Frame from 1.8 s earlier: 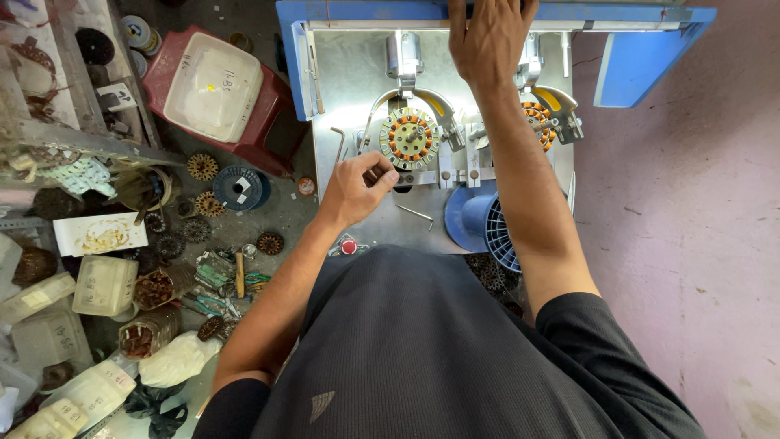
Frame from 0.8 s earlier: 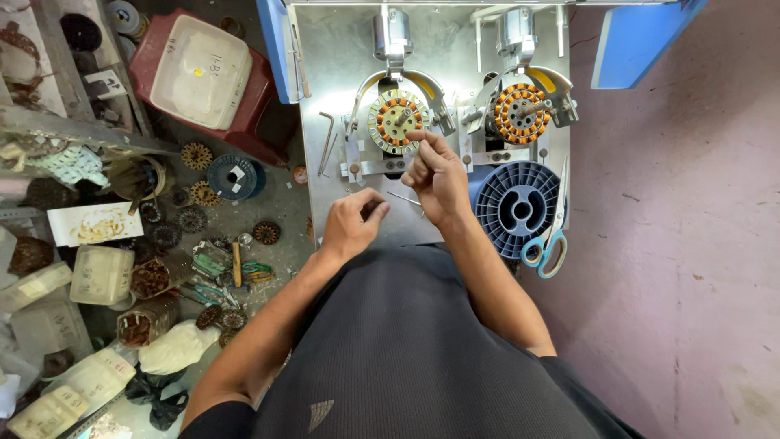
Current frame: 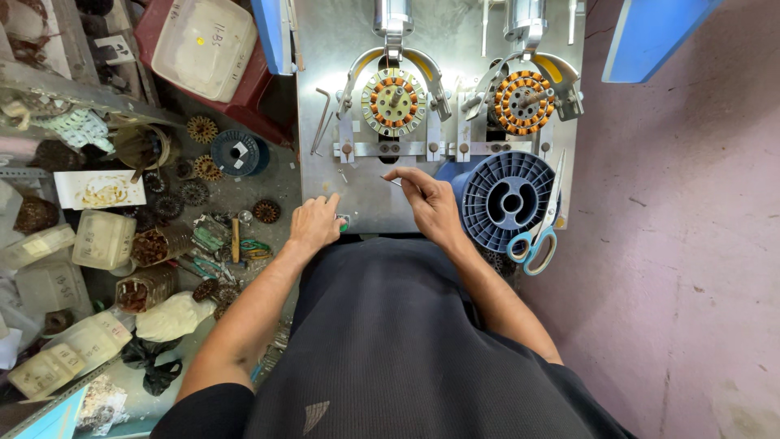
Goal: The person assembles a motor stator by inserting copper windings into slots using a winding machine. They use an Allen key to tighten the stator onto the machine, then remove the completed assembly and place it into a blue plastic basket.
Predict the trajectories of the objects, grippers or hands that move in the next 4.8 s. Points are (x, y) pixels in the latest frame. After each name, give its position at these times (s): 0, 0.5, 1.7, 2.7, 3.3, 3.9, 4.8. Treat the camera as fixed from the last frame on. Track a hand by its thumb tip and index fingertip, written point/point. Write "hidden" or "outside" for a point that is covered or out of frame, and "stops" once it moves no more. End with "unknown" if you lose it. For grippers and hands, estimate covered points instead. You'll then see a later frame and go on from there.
left hand: (343, 223)/(333, 207) (344, 225)/(337, 211) (384, 157)/(388, 157) (383, 168)/(385, 166) (368, 179)/(371, 176) (364, 190)/(366, 186) (359, 173)/(361, 170)
right hand: (403, 182)/(390, 176) (401, 182)/(389, 176) (409, 201)/(400, 197) (403, 199)/(392, 186) (429, 78)/(429, 79) (439, 48)/(439, 48) (425, 43)/(424, 46)

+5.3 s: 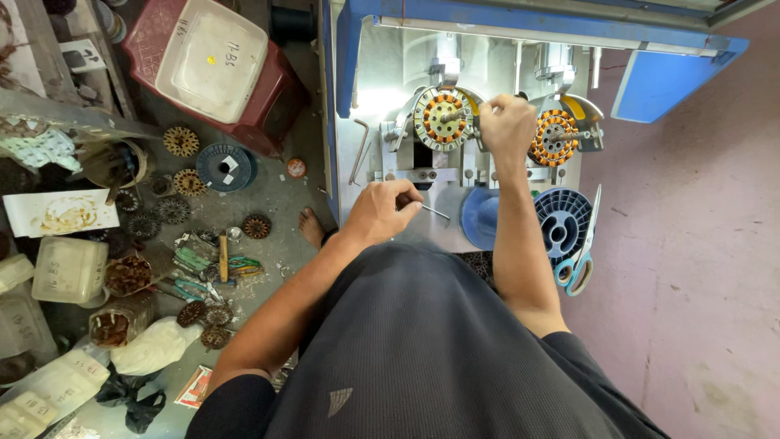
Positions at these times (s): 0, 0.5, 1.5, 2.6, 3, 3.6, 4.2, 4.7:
small steel Allen key: (434, 212) (434, 212) (426, 213) (435, 173) (433, 173) (437, 175) (436, 178) (455, 175)
left hand: (417, 204)/(417, 200) (416, 202)/(414, 197) (420, 215)/(413, 199) (423, 141)/(424, 142) (420, 140)/(421, 142) (415, 139)/(420, 142) (423, 146)/(425, 144) (429, 149)/(428, 142)
right hand: (481, 100)/(480, 102) (469, 124)/(469, 124) (435, 225)/(441, 224) (430, 185)/(434, 178) (438, 178)/(428, 179) (439, 182)/(437, 181) (439, 184)/(432, 188) (460, 181)/(454, 183)

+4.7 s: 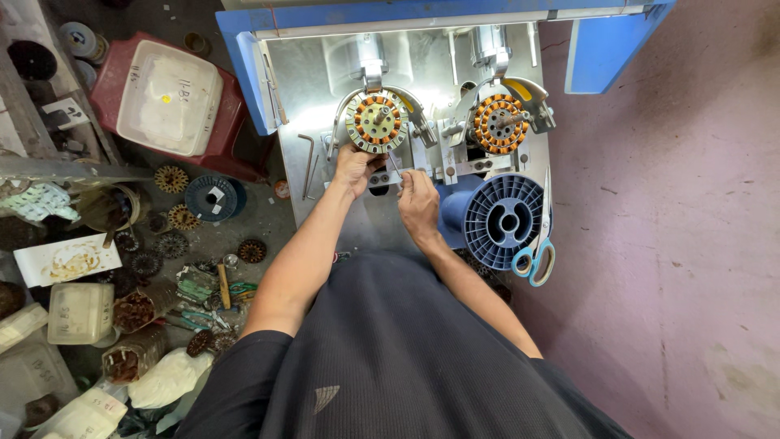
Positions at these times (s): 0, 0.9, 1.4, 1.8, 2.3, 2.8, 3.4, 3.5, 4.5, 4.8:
small steel Allen key: (395, 167) (395, 164) (402, 156) (406, 156) (396, 188) (353, 214) (379, 225) stops
left hand: (381, 148)/(379, 142) (381, 151)/(378, 141) (385, 156)/(383, 143) (386, 154)/(383, 143) (388, 168)/(390, 172) (364, 221)/(351, 221) (499, 200)/(496, 198) (549, 178)/(547, 171) (523, 140)/(533, 116) (529, 128)/(544, 104)
right hand: (405, 173)/(402, 175) (409, 168)/(400, 171) (411, 165)/(410, 164) (419, 153)/(411, 158) (407, 187)/(403, 195) (460, 252)/(456, 252) (589, 109)/(589, 110) (563, 66)/(570, 69) (526, 61)/(525, 61) (596, 81)/(594, 84)

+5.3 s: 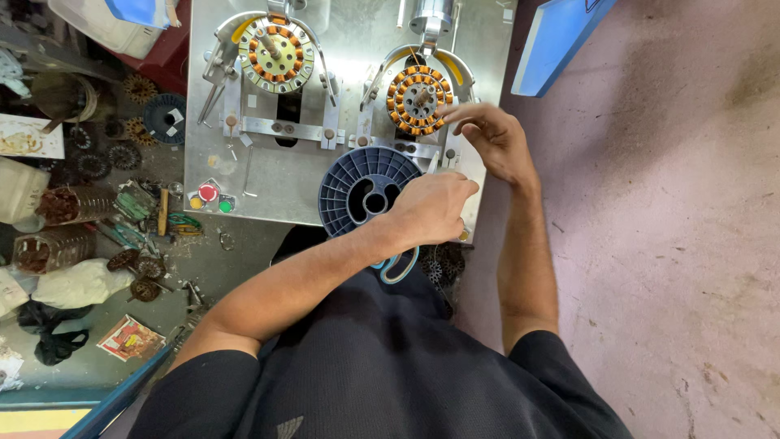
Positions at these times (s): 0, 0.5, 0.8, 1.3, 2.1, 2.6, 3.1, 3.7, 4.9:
small steel Allen key: (247, 173) (247, 173) (247, 173) (247, 173) (247, 173) (255, 171) (298, 229) (433, 184) hidden
large blue plastic spool: (372, 198) (372, 198) (372, 198) (372, 198) (381, 200) (353, 190) (344, 191) (352, 194) (362, 190)
left hand: (454, 213)/(465, 199) (467, 206)/(471, 203) (459, 204)/(461, 200) (467, 205)/(487, 185) (252, 181)/(236, 170) (253, 186)/(249, 181) (298, 239)/(306, 228) (445, 196)/(437, 196) (447, 172)/(445, 157)
right hand: (459, 131)/(455, 116) (492, 213)/(482, 207) (484, 206)/(473, 199) (462, 97)/(460, 87) (414, 204)/(407, 200) (388, 200)/(379, 194) (386, 196)/(374, 188) (442, 215)/(438, 216) (434, 182)/(418, 157)

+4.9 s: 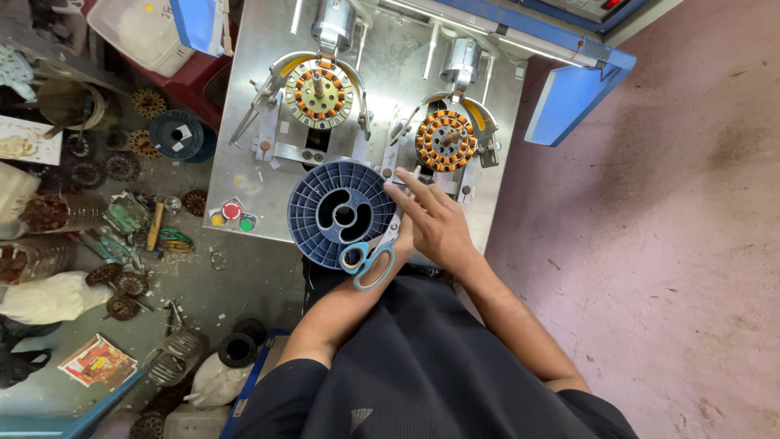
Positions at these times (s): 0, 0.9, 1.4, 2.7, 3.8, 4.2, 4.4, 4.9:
small steel Allen key: hidden (353, 215) (441, 214) hidden (471, 216) (481, 200) (469, 203) (461, 179)
blue-handled scissors: (389, 237) (480, 187) (478, 168) stops
left hand: (428, 202)/(427, 187) (356, 231)/(359, 231) (296, 133)/(276, 70) (313, 113)/(284, 42) (462, 193)/(460, 184) (458, 182)/(457, 176) (456, 175)/(457, 173) (458, 159)/(455, 152)
right hand: (410, 209)/(395, 184) (473, 215)/(480, 212) (450, 222)/(459, 215) (440, 253)/(444, 250) (468, 215)/(466, 218) (472, 203)/(469, 203) (470, 203)/(463, 205) (465, 181)/(458, 189)

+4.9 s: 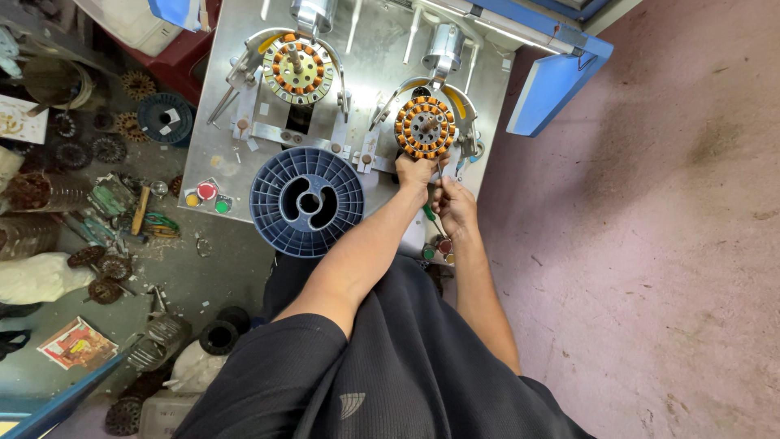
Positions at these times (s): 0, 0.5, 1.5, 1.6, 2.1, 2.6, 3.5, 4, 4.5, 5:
small steel Allen key: (440, 176) (441, 172) (427, 176) hidden hidden hidden (432, 187) (414, 196) (393, 206) (393, 206)
left hand: (439, 155)/(437, 148) (437, 160)/(433, 149) (418, 159)/(416, 147) (413, 157)/(415, 143) (412, 155)/(415, 143) (411, 154)/(417, 146) (419, 155)/(420, 146) (449, 206)/(435, 188) (369, 216)/(368, 208) (262, 193)/(259, 186)
right hand: (446, 178)/(439, 186) (444, 171)/(439, 180) (433, 178)/(428, 186) (429, 180)/(421, 185) (423, 181)/(412, 180) (426, 178)/(418, 185) (424, 184)/(431, 193) (418, 230)/(422, 223) (436, 152)/(446, 150) (436, 106)/(439, 112)

